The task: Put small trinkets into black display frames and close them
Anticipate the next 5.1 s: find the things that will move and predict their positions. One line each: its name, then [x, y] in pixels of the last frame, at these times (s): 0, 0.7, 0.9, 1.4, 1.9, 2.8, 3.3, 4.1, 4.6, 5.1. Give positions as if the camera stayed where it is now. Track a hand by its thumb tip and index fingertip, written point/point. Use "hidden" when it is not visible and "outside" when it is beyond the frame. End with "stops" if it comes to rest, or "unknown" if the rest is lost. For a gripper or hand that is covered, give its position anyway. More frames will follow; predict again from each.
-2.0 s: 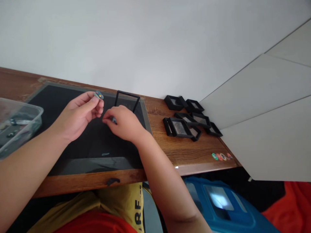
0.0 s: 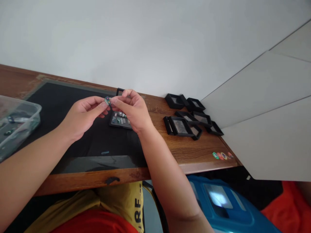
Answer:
black display frame with trinkets: [120, 120] [120, 120] [120, 120] [120, 120] [120, 120] [120, 120] [120, 120] [127, 113] [124, 116] [123, 117]
small green and gold trinket: [107, 101] [104, 98] [100, 98] [68, 90] hidden hidden hidden hidden hidden hidden
small pale trinket: [111, 101] [118, 100] [117, 100] [114, 99] [112, 103] [80, 137] hidden hidden hidden hidden
left hand: [113, 102]/[107, 105] [109, 99]/[104, 103] [106, 98]/[102, 102] [53, 93]/[65, 93] outside [72, 139]/[76, 136] unknown
right hand: [107, 98]/[123, 98] [113, 96]/[123, 95] [114, 97]/[123, 95] [111, 95]/[122, 95] [108, 100]/[121, 95] [77, 144]/[86, 112] [142, 85]/[145, 85] [137, 93]/[131, 93] [134, 96]/[129, 96] [132, 97]/[127, 96]

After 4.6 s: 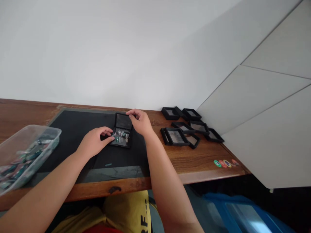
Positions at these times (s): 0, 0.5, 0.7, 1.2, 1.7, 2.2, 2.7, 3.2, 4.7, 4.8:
left hand: [113, 136]/[113, 134] [114, 135]/[113, 137] [115, 137]/[113, 137] [114, 138]/[115, 137] [112, 138]/[116, 138] [112, 133]/[114, 134] [107, 136]/[109, 138] [110, 135]/[111, 138] [110, 140]/[106, 138] [110, 140]/[107, 137]

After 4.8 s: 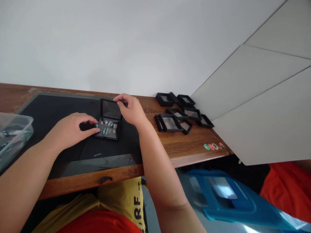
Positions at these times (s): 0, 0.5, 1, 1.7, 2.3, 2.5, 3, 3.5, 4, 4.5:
black display frame with trinkets: [109, 121] [108, 121] [109, 121] [106, 124] [101, 128] [101, 128] [103, 128] [105, 127] [104, 127] [103, 118]
left hand: [100, 128]/[97, 125] [100, 128]/[99, 125] [100, 129]/[101, 125] [97, 135]/[96, 113] [97, 139]/[97, 113] [97, 134]/[97, 115] [99, 137]/[98, 114] [103, 137]/[98, 115] [103, 137]/[98, 115] [102, 131]/[97, 104]
right hand: [119, 102]/[113, 102] [118, 103]/[112, 102] [118, 103]/[112, 102] [115, 106]/[109, 101] [109, 130]/[99, 117] [108, 135]/[98, 124] [105, 138]/[98, 112] [112, 141]/[104, 115] [112, 140]/[103, 116] [112, 128]/[102, 105]

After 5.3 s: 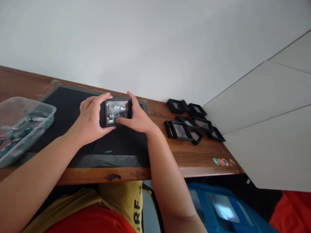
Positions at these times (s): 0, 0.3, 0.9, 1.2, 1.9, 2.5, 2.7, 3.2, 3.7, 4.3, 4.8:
left hand: [112, 124]/[110, 94] [112, 124]/[112, 95] [113, 124]/[111, 95] [114, 125]/[111, 94] [112, 117]/[109, 100] [116, 119]/[114, 110] [116, 119]/[114, 110] [116, 121]/[115, 111] [114, 121]/[113, 111] [111, 120]/[111, 113] [111, 120]/[109, 115]
right hand: [116, 121]/[125, 90] [115, 122]/[124, 93] [113, 116]/[123, 96] [111, 118]/[123, 95] [115, 114]/[119, 102] [114, 113]/[117, 102] [113, 114]/[117, 103] [114, 115]/[116, 103] [114, 114]/[116, 103] [113, 116]/[115, 104] [112, 117]/[114, 105]

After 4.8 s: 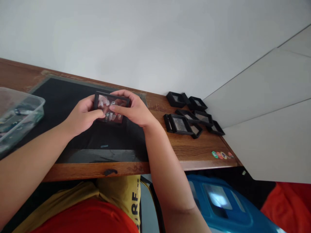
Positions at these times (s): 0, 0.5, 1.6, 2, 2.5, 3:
black display frame with trinkets: [111, 109] [111, 109] [110, 112] [117, 104] [118, 105] [110, 111]
left hand: [106, 113]/[105, 107] [108, 109]/[106, 104] [106, 107]/[103, 108] [108, 103]/[106, 102] [111, 104]/[109, 101] [110, 107]/[104, 98]
right hand: [108, 109]/[110, 96] [108, 109]/[109, 96] [106, 110]/[107, 98] [116, 101]/[118, 91] [116, 98]/[121, 96] [116, 107]/[114, 97]

